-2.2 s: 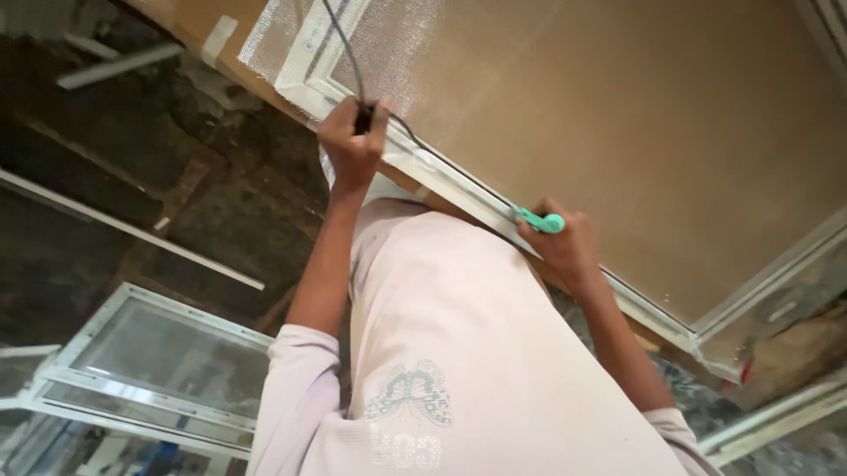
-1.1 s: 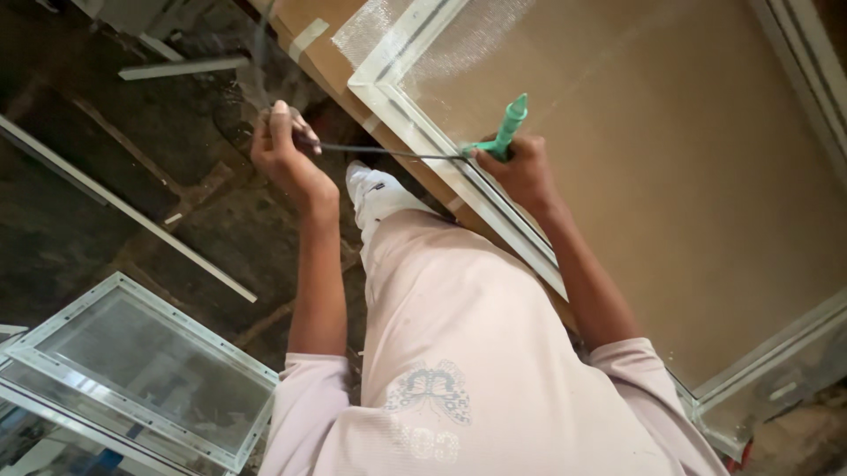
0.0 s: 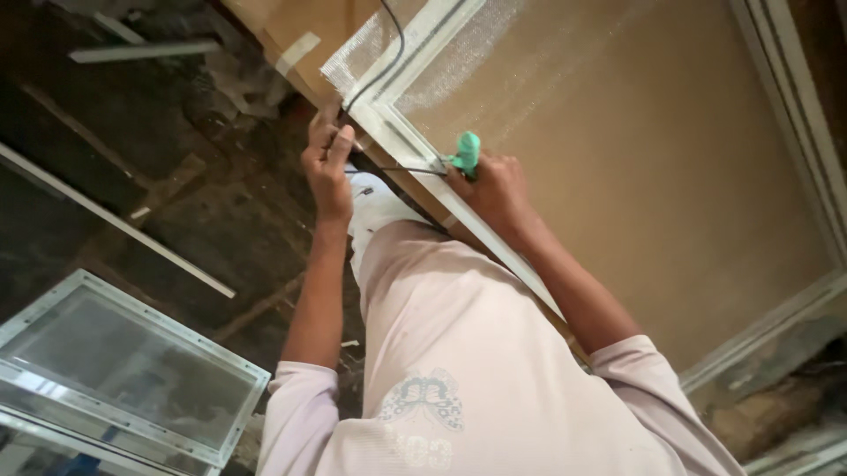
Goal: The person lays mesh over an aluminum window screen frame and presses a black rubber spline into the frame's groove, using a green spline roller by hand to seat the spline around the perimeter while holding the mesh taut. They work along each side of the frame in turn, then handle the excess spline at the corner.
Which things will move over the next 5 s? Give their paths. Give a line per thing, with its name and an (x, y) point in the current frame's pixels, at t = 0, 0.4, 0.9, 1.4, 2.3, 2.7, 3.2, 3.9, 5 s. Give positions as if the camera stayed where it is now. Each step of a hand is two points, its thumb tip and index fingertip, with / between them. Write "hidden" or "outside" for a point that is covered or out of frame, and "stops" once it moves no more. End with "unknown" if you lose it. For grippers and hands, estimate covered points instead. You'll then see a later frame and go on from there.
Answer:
green spline roller: (466, 156) (498, 167) (497, 205) (479, 209) (587, 271) (529, 356) (557, 268) (573, 216) (467, 145)
black rubber spline cord: (341, 132) (328, 138) (365, 30) (335, 55) (302, 35) outside outside outside (347, 96)
left hand: (347, 132)/(351, 135) (331, 129)/(341, 126) (364, 3)/(352, 8) (325, 7)/(329, 29) outside/(305, 3) outside outside outside (398, 176)/(400, 164)
right hand: (451, 170)/(470, 172) (460, 177)/(464, 167) (473, 203)/(483, 198) (466, 203)/(479, 202) (553, 267)/(560, 262) outside/(516, 385) outside (533, 214)/(532, 197) (449, 156)/(456, 147)

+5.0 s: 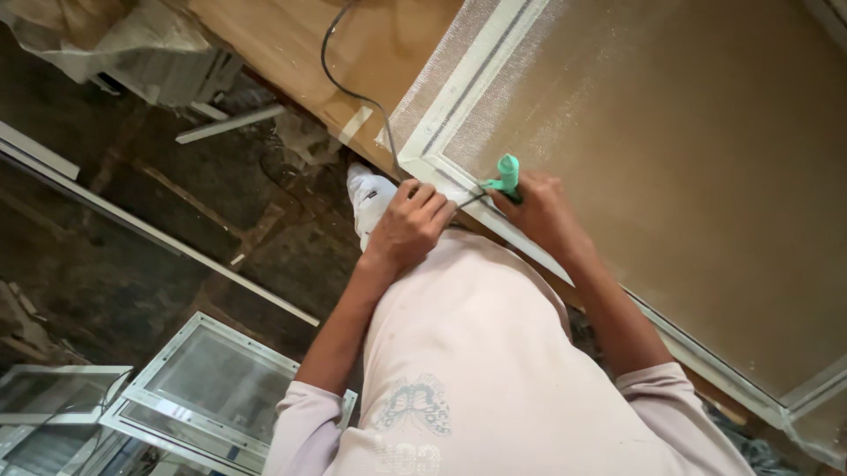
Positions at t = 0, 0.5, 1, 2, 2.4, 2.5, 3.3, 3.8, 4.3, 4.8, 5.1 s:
green spline roller: (507, 178) (476, 148) (498, 169) (534, 229) (539, 237) (539, 237) (504, 212) (482, 197) (598, 289) (649, 349) (559, 301)
black rubber spline cord: (394, 159) (394, 127) (374, 105) (373, 118) (378, 118) (382, 120) (391, 120) stops
left hand: (447, 218)/(448, 207) (437, 185)/(441, 178) (428, 160)/(406, 124) (434, 153)/(421, 142) (417, 125)/(408, 118) (409, 135)/(402, 124) (429, 203)/(428, 216) (424, 192)/(420, 202) (410, 189)/(412, 199) (406, 173)/(380, 155) (390, 166)/(375, 170)
right hand: (491, 192)/(496, 182) (467, 174)/(477, 167) (484, 193)/(501, 191) (516, 225)/(533, 223) (512, 226)/(531, 227) (511, 224)/(530, 225) (475, 201)/(494, 201) (458, 185)/(479, 185) (573, 279)/(594, 277) (624, 312)/(633, 316) (544, 284)/(540, 287)

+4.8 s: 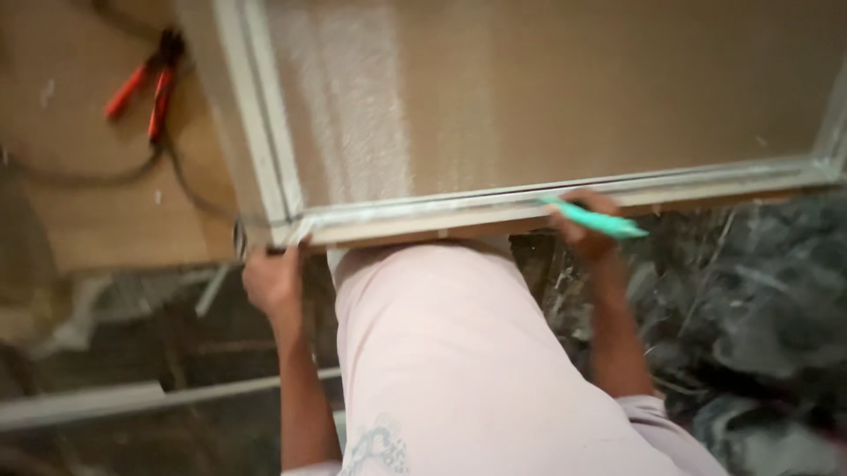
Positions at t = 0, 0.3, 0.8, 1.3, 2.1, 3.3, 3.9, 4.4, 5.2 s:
green spline roller: (592, 219) (488, 241) (516, 196) (562, 159) (684, 175) (701, 185) (691, 196) (691, 192) (704, 176)
black rubber spline cord: (236, 222) (236, 222) (236, 222) (224, 179) (264, 174) (215, 98) hidden hidden (224, 96)
white window screen frame with mesh: (543, 73) (543, 73) (543, 73) (543, 73) (595, 56) (598, 53) (592, 47) (597, 33) (623, 44)
left hand: (304, 238)/(277, 241) (293, 241)/(287, 252) (323, 238)/(316, 250) (241, 161)/(208, 154) (296, 113)/(284, 105) (291, 111)/(273, 100) (287, 108)/(274, 98) (288, 95)/(278, 88) (305, 86)/(301, 82)
right hand: (549, 206)/(559, 202) (462, 240)/(464, 242) (483, 195)/(483, 206) (542, 154)/(534, 148) (676, 157)/(657, 183) (696, 157)/(678, 176) (688, 171)/(675, 183) (694, 164)/(688, 173) (715, 145)/(694, 170)

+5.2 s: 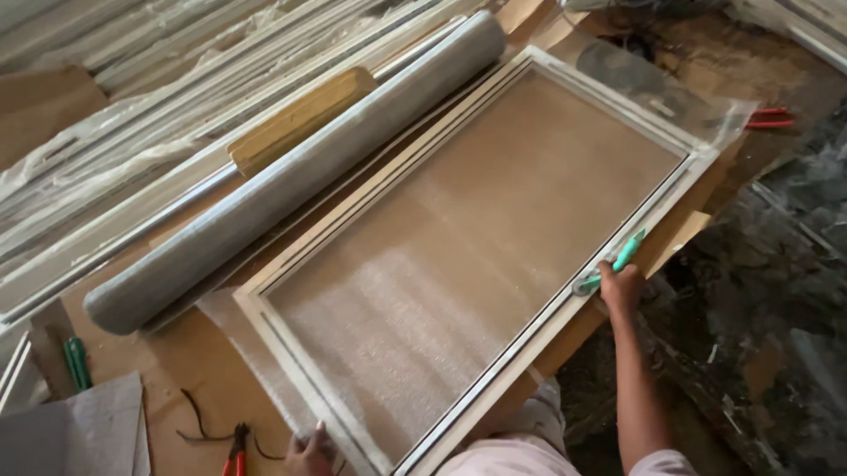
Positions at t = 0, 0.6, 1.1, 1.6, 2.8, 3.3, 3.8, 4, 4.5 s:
green spline roller: (617, 263) (621, 266) (622, 269) (612, 280) (470, 444) (458, 422) (448, 438) (444, 439) (441, 437)
black rubber spline cord: (269, 455) (301, 458) (281, 470) hidden (293, 463) stops
white window screen frame with mesh: (474, 251) (476, 248) (474, 245) (480, 246) (400, 332) stops
left hand: (321, 410)/(320, 409) (329, 426)/(333, 424) (323, 432)/(330, 429) (339, 370)/(344, 368) (329, 436)/(342, 435) (332, 444)/(343, 434) (332, 444)/(339, 440) (333, 441)/(340, 441) (327, 446)/(334, 441)
right hand: (595, 245)/(609, 264) (604, 241)/(618, 265) (609, 247)/(622, 273) (594, 266)/(612, 296) (455, 452)/(456, 444) (443, 422)/(447, 411) (434, 431)/(436, 427) (428, 431)/(431, 425) (425, 428)/(428, 422)

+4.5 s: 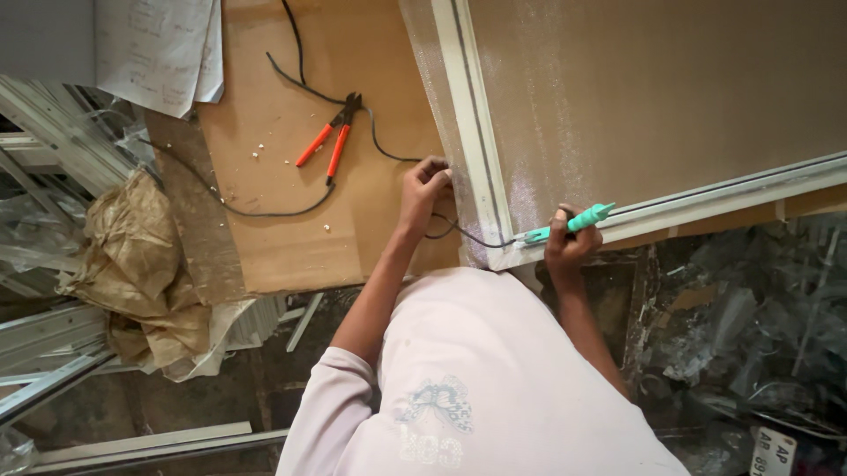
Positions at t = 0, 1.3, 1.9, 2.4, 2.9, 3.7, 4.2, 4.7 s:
green spline roller: (570, 225) (568, 228) (569, 230) (572, 230) (571, 229) (569, 229) (570, 230) (536, 212)
left hand: (450, 166)/(457, 166) (456, 168)/(460, 166) (456, 170)/(459, 169) (446, 172)/(457, 173) (447, 171)/(438, 159) (447, 169)/(441, 165) (444, 173)/(455, 166) (450, 174)/(458, 168)
right hand: (560, 208)/(560, 204) (562, 212)/(560, 209) (560, 213)/(560, 212) (563, 215)/(562, 213) (562, 215)/(561, 213) (560, 216)/(560, 213) (562, 216)/(561, 214) (527, 209)/(539, 215)

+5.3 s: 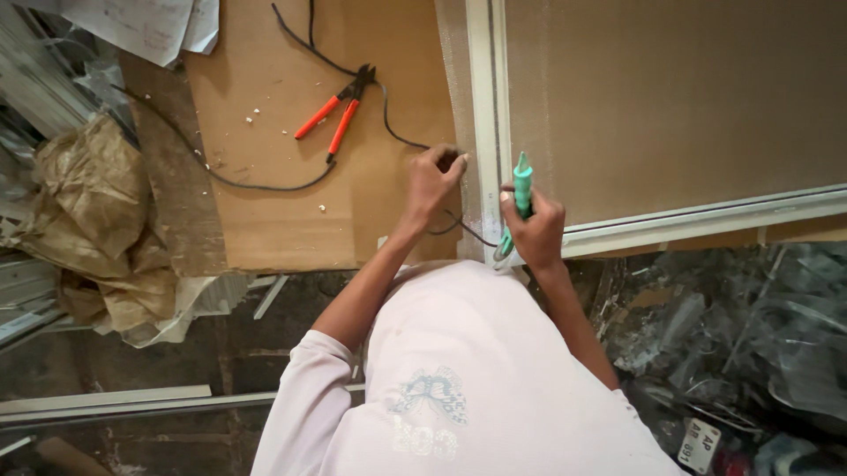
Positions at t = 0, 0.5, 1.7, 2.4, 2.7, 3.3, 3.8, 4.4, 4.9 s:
green spline roller: (520, 201) (532, 209) (527, 210) (500, 199) (499, 186) (480, 189) (462, 204) (465, 196) (462, 195)
left hand: (468, 155)/(460, 151) (465, 161)/(463, 165) (453, 157)/(453, 158) (460, 157)/(461, 157) (452, 159)/(460, 161) (456, 162)/(465, 160) (452, 168)/(459, 167) stops
right hand: (504, 195)/(506, 188) (518, 201)/(519, 194) (514, 203)/(516, 196) (485, 195)/(485, 186) (483, 182)/(484, 170) (465, 185)/(473, 167) (453, 210)/(465, 173) (461, 203)/(464, 164) (457, 200)/(461, 160)

